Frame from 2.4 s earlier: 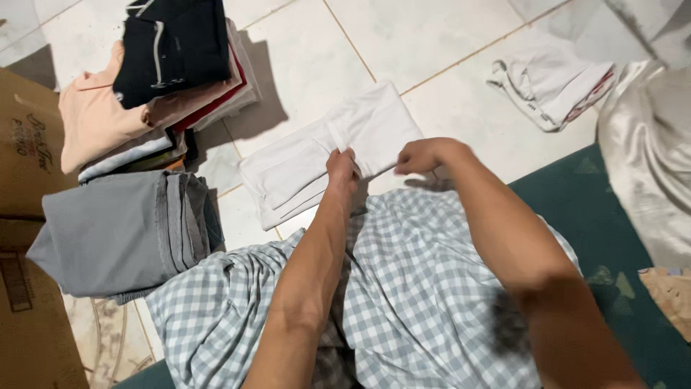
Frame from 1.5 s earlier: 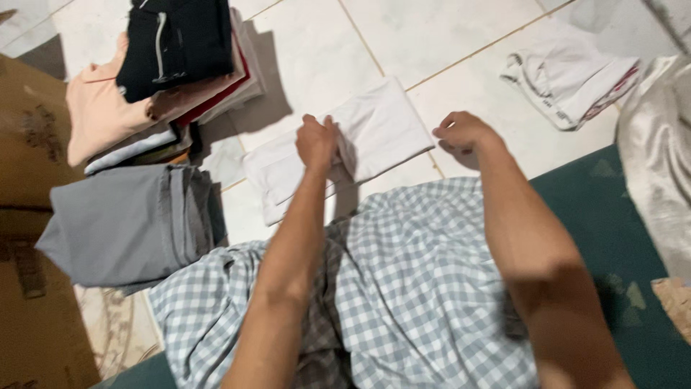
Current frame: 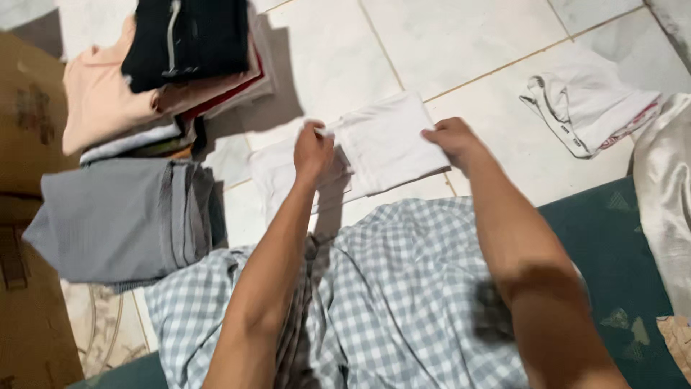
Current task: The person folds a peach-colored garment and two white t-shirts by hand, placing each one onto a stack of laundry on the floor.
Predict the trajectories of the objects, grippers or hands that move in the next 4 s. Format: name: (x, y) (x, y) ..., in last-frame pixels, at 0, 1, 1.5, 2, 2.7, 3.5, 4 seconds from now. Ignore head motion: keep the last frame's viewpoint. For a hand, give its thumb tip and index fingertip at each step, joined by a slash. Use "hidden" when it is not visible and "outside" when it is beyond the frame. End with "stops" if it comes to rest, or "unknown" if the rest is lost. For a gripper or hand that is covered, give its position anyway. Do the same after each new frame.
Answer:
plain white t-shirt: (351, 155) (315, 158) (317, 162) (314, 160) (314, 157) (275, 194) (286, 198)
left hand: (331, 143)/(322, 135) (299, 161)/(315, 164) (285, 163)/(282, 161) (296, 160)/(289, 144) (302, 162)/(283, 149) (279, 197)/(273, 190) (273, 194)/(268, 188)
right hand: (422, 134)/(429, 134) (312, 139)/(319, 138) (343, 141)/(350, 130) (323, 156)/(335, 129) (337, 154)/(357, 144) (296, 219)/(290, 206) (308, 182)/(307, 174)

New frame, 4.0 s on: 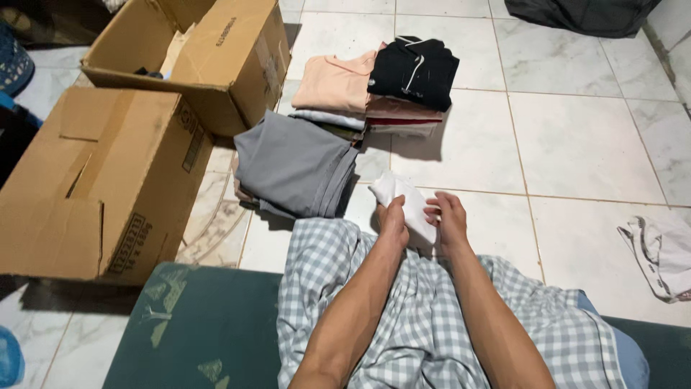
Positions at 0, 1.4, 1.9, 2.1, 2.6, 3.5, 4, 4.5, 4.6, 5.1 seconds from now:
plain white t-shirt: (405, 205) (427, 15) (413, 53) (422, 61) stops
white t-shirt with red print: (661, 254) (661, 254) (661, 254) (661, 254) (661, 254) (559, 202) (454, 197) (479, 199) (478, 196) (490, 199)
left hand: (402, 196)/(393, 193) (417, 8)/(418, 7) (399, 66)/(393, 71) (392, 93)/(387, 96) (421, 204)/(419, 198) (444, 206)/(440, 195) (441, 178)/(447, 178) (430, 196)/(427, 180) (426, 191)/(421, 180) (418, 206)/(415, 195)
right hand: (438, 199)/(435, 195) (447, 202)/(438, 202) (439, 196)/(432, 198) (459, 190)/(451, 191) (542, 232)/(566, 222) (578, 181)/(572, 182) (494, 196)/(506, 186) (546, 183)/(546, 172) (544, 175)/(548, 167) (558, 172)/(556, 166)

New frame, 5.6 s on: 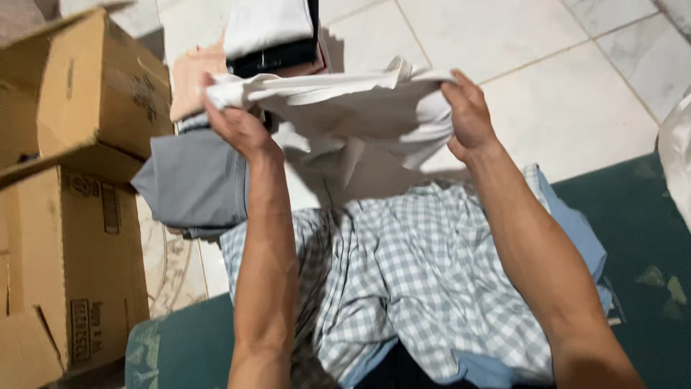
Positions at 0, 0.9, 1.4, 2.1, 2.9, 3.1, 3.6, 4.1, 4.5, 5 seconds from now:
white t-shirt with red print: (340, 119) (428, 117) (425, 131) (410, 113) (411, 142) (410, 139) (389, 98) (417, 55) (417, 121) (415, 71)
left hand: (229, 96)/(208, 70) (360, 170)/(359, 159) (386, 163)/(382, 159) (307, 129)/(305, 113) (329, 174)/(321, 164) (309, 170)/(303, 163) (256, 91)/(269, 83) (277, 121)/(282, 97) (304, 185)/(308, 178) (274, 98)/(273, 84)
right hand: (442, 81)/(431, 72) (515, 49)/(480, 52) (414, 154)/(410, 132) (542, 36)/(556, 22) (530, 109)/(537, 97) (539, 102)/(554, 92) (555, 28)/(518, 28) (610, 47)/(600, 44) (576, 100)/(582, 106) (600, 11)/(572, 4)

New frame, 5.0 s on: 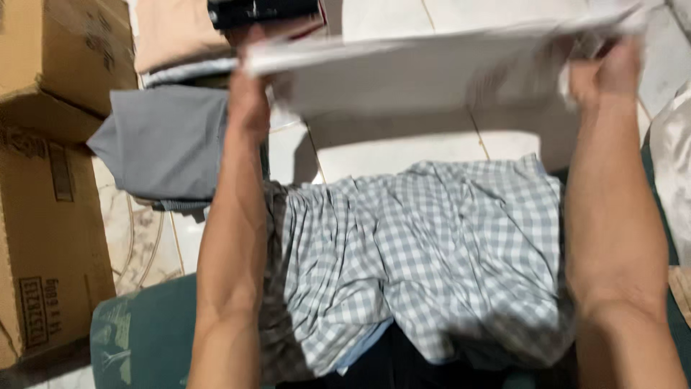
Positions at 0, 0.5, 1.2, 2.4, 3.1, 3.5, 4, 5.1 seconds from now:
white t-shirt with red print: (432, 70) (412, 92) (416, 123) (415, 124) (406, 125) stops
left hand: (277, 83)/(276, 67) (276, 157)/(283, 149) (286, 155)/(283, 158) (285, 177)/(276, 172) (365, 166)/(364, 165) stops
right hand: (616, 32)/(589, 21) (572, 119)/(575, 122) (552, 105)/(561, 88) (566, 173)/(578, 168) (404, 153)/(408, 149) (434, 120)/(433, 119) (417, 149)/(416, 147) (526, 121)/(526, 109)

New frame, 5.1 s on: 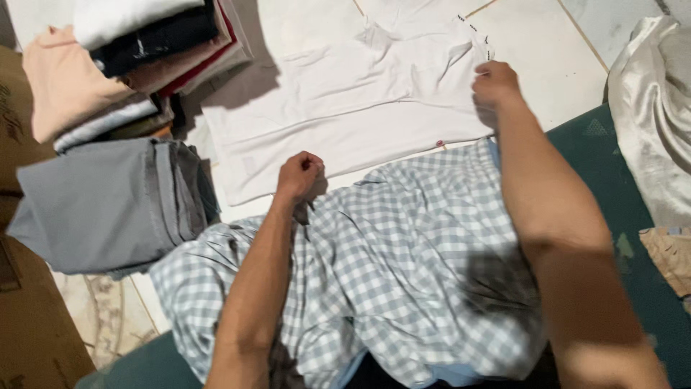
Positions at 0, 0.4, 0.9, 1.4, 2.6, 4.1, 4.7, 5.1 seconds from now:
white t-shirt with red print: (356, 108) (356, 108) (342, 103) (347, 103) (359, 134) (357, 107) (359, 130) (373, 130)
left hand: (317, 165)/(317, 164) (319, 166)/(321, 167) (321, 162)/(321, 162) (323, 168)/(324, 168) (257, 113)/(251, 103) (209, 123)/(210, 116) (236, 161)/(233, 165) (278, 166)/(252, 136)
right hand: (480, 81)/(479, 68) (462, 76)/(458, 42) (481, 127)/(475, 112) (432, 112)/(433, 95) (449, 60)/(446, 47) (508, 12)/(499, 12) (485, 120)/(495, 122) (482, 70)/(485, 83)

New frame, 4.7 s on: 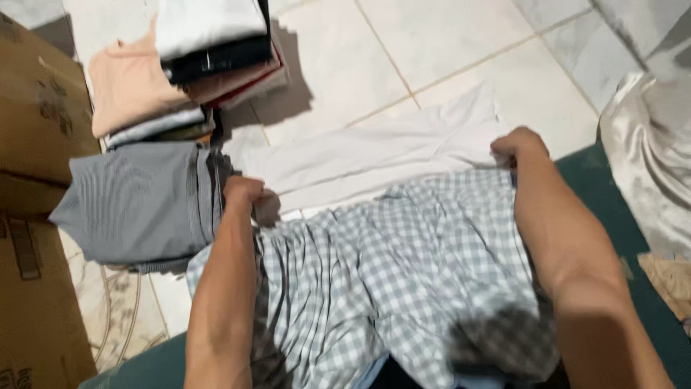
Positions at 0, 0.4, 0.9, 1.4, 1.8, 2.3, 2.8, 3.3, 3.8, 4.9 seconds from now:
white t-shirt with red print: (378, 153) (391, 153) (375, 159) (384, 162) (372, 154) (373, 154) (398, 139) (388, 141) (422, 138) (425, 131)
left hand: (263, 176)/(259, 180) (302, 182)/(281, 153) (297, 188)/(264, 160) (306, 186)/(282, 154) (426, 163)/(426, 157) (421, 127)/(415, 120) (286, 166)/(285, 162) (274, 176)/(254, 179) (323, 161)/(315, 147) (322, 168)/(324, 171)
right hand: (495, 148)/(505, 151) (492, 104)/(495, 115) (474, 96)/(479, 99) (477, 101)/(476, 103) (485, 144)/(490, 148) (486, 110)/(480, 114) (436, 122)/(434, 116) (352, 168)/(348, 156) (364, 138)/(356, 151) (384, 143)/(392, 138)

